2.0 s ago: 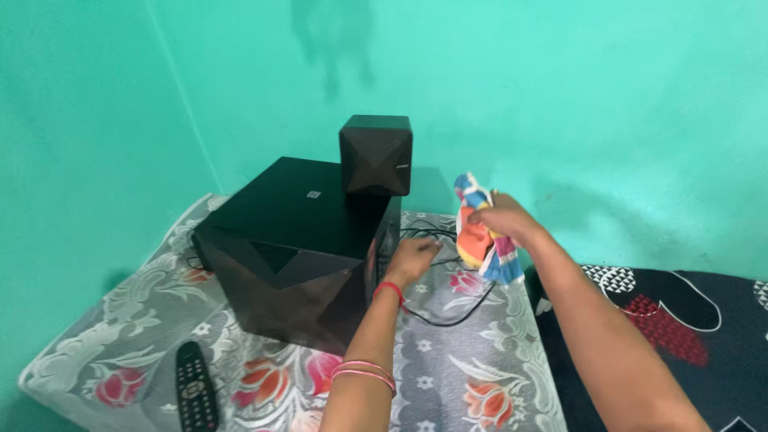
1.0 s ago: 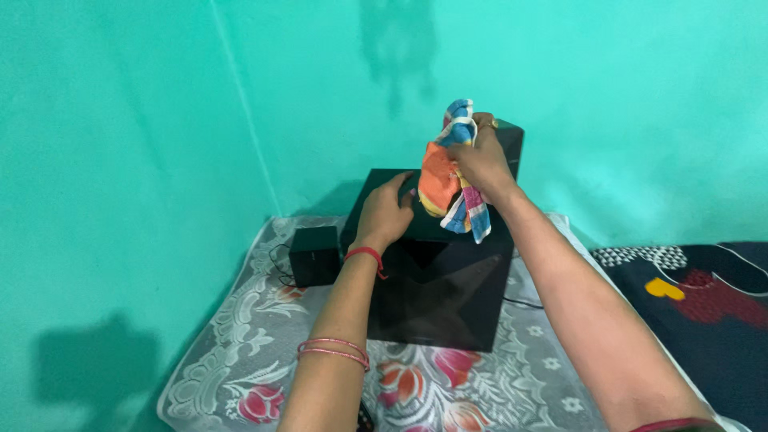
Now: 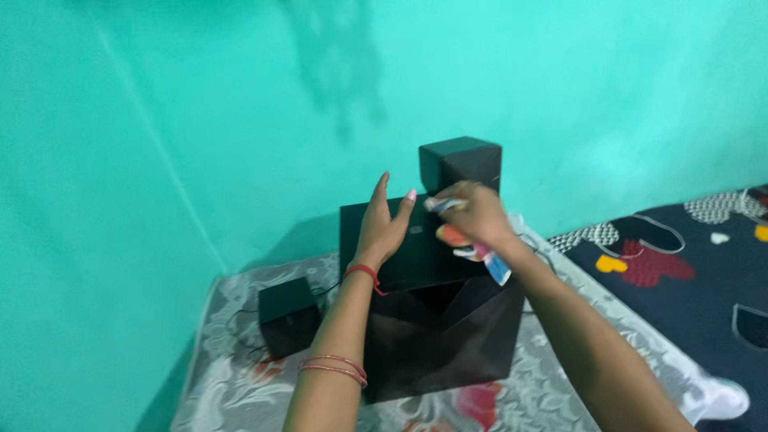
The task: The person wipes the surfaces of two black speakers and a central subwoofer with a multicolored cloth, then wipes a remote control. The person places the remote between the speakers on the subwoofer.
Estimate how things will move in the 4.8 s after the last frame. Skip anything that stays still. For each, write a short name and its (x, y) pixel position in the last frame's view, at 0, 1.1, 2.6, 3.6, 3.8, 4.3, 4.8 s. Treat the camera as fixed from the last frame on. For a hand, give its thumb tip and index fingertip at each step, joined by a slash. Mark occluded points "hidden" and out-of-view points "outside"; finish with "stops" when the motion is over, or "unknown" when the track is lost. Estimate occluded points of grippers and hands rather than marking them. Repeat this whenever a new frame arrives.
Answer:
multicolored striped cloth: (467, 240) (497, 222) (486, 257) (475, 246) (494, 219) (475, 218) (478, 223)
small black cube speaker: (462, 170) (426, 194) (430, 204) (443, 208) stops
left hand: (413, 193)/(383, 172) (433, 184)/(383, 168) (413, 180)/(390, 166) (440, 193)/(408, 172) (427, 182)/(413, 179) (433, 189)/(414, 179) (433, 185)/(412, 172)
right hand: (444, 215)/(439, 200) (489, 199)/(468, 180) (476, 242)/(478, 224) (459, 251)/(458, 228) (488, 183)/(490, 170) (474, 206)/(472, 190) (471, 200)/(472, 188)

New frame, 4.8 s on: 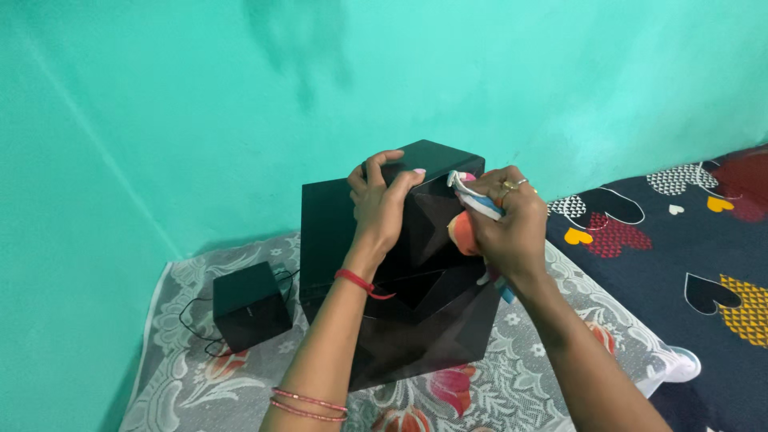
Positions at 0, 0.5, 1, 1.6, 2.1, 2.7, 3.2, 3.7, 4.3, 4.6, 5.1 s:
multicolored striped cloth: (472, 220) (443, 218) (437, 224) (445, 243) (438, 267) (483, 270) (465, 273) (511, 220) (472, 228) (476, 246) (472, 247)
small black cube speaker: (430, 204) (425, 202) (429, 193) (435, 191) (429, 194) (449, 203) (447, 200) (433, 211) stops
left hand: (421, 173)/(395, 156) (419, 177)/(396, 165) (422, 181)/(403, 165) (422, 178)/(404, 165) (442, 186)/(386, 151) (463, 202)/(392, 159) (463, 206)/(396, 157) (426, 211)/(390, 161) (432, 207)/(398, 166) (431, 205)/(394, 165) (419, 192)/(393, 166)
right hand: (465, 193)/(466, 178) (437, 205)/(437, 188) (427, 229)/(427, 210) (443, 251)/(439, 230) (439, 286)/(430, 267) (486, 247)/(490, 244) (460, 261)/(466, 256) (498, 208)/(509, 189) (459, 230)/(458, 221) (463, 265)/(454, 254) (440, 254)/(442, 227)

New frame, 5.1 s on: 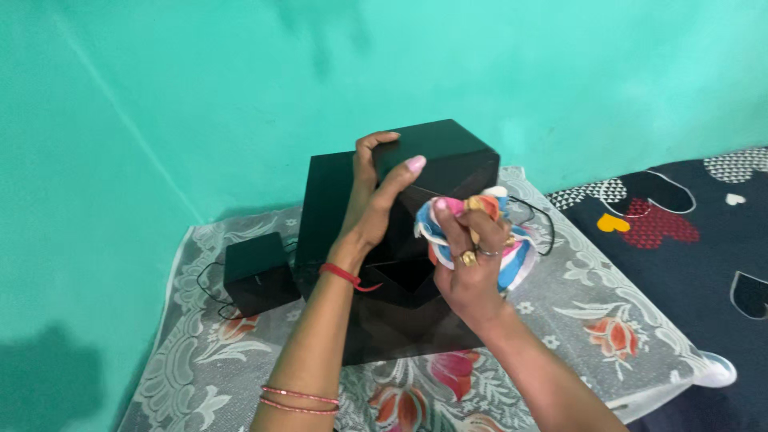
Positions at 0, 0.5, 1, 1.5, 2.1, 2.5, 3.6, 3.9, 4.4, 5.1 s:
multicolored striped cloth: (472, 230) (473, 248) (464, 193) (469, 185) (488, 201) (494, 219) (435, 109) (428, 109) (549, 164) (483, 153)
left hand: (415, 167)/(393, 137) (419, 169)/(396, 139) (409, 158)/(393, 133) (415, 159)/(395, 135) (400, 163)/(397, 139) (402, 166)/(397, 141) (404, 158)/(380, 132) (403, 160)/(372, 135) (399, 155)/(372, 132) (395, 160)/(379, 132)
right hand: (438, 236)/(438, 207) (437, 265)/(411, 241) (426, 221)/(414, 186) (451, 197)/(441, 164) (471, 218)/(456, 203) (460, 235)/(459, 222) (405, 142)/(413, 150) (413, 122)/(414, 123) (499, 124)/(512, 138) (453, 109)/(441, 112)

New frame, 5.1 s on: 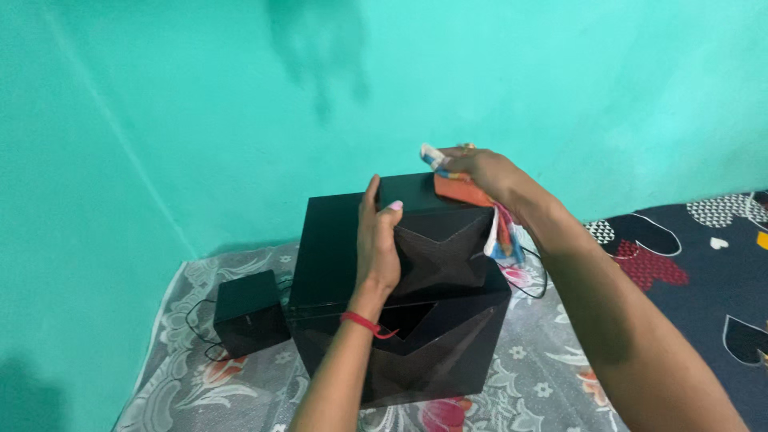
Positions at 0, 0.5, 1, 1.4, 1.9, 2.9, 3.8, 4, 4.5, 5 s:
multicolored striped cloth: (475, 198) (486, 249) (474, 279) (501, 211) (308, 259) (354, 236) (501, 236) (457, 244) (440, 296) (426, 284)
small black cube speaker: (432, 235) (429, 231) (420, 228) (432, 231) (442, 234) (439, 230) (431, 235) (418, 224) (420, 223) (403, 213)
left hand: (391, 206)/(375, 177) (387, 201)/(373, 174) (384, 200)/(362, 176) (388, 214)/(340, 155) (291, 229)/(271, 202) (391, 233)/(384, 206) (462, 209)/(417, 164) (436, 215)/(371, 171) (409, 207)/(360, 176) (341, 206)/(372, 201)
right hand: (446, 158)/(435, 158) (495, 198)/(467, 185) (487, 226)/(485, 243) (546, 137)/(517, 139) (390, 168)/(414, 147) (442, 177)/(434, 171) (507, 218)/(507, 181) (472, 233)/(446, 198) (459, 296)/(434, 286) (478, 227)/(466, 219)

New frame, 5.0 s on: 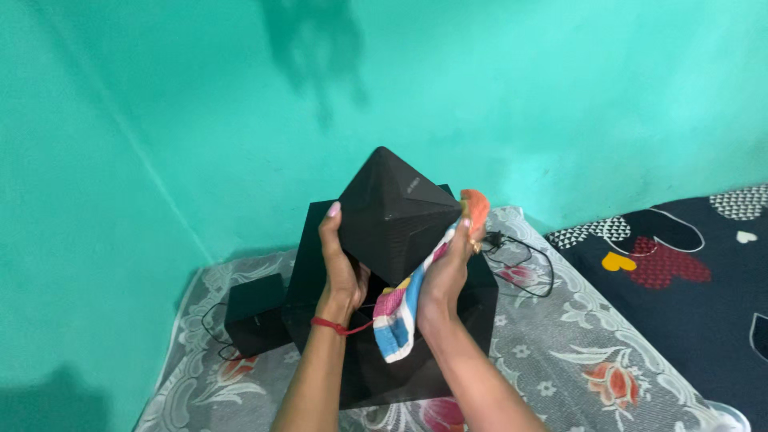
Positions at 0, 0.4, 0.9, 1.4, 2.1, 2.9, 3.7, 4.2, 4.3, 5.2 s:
multicolored striped cloth: (420, 282) (444, 270) (498, 315) (445, 354) (514, 299) (478, 265) (482, 231) (484, 250) (496, 247) (472, 232)
small black cube speaker: (396, 214) (408, 209) (400, 214) (383, 222) (418, 222) (418, 217) (423, 221) (426, 218) (421, 221) (428, 218)
left hand: (333, 209)/(366, 203) (345, 209)/(370, 202) (355, 203)/(349, 183) (340, 188)/(354, 180) (413, 202)/(388, 184) (394, 199)/(384, 190) stops
right hand: (468, 226)/(460, 218) (475, 192)/(454, 190) (471, 256)/(467, 244) (408, 311)/(418, 248) (497, 268)/(476, 244) (469, 253)/(460, 219) (467, 220)/(462, 199) (468, 231)/(452, 220) (482, 230)/(461, 215) (470, 229)/(447, 222)

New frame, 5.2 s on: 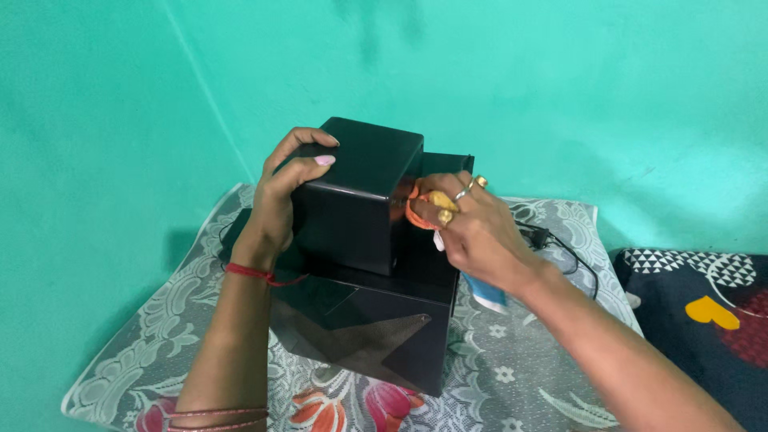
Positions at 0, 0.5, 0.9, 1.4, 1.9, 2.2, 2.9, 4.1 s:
multicolored striped cloth: (446, 228) (433, 282) (489, 278) (503, 214) (494, 217) (510, 228) (236, 204) (285, 278)
small black cube speaker: (356, 194) (360, 188) (370, 183) (432, 147) (434, 136) (428, 131) (437, 147) (437, 147)
left hand: (321, 163)/(330, 148) (323, 155)/(331, 146) (360, 164)/(323, 117) (473, 123)/(387, 97) (484, 143)/(409, 102) (476, 146)/(405, 89) (217, 152)/(211, 117) (252, 224)/(264, 222)
right hand: (446, 224)/(416, 206) (409, 264)/(413, 248) (444, 242)/(461, 215) (484, 180)/(493, 132) (451, 187)/(481, 156) (466, 199)/(485, 174) (201, 136)/(234, 98) (290, 258)/(304, 243)

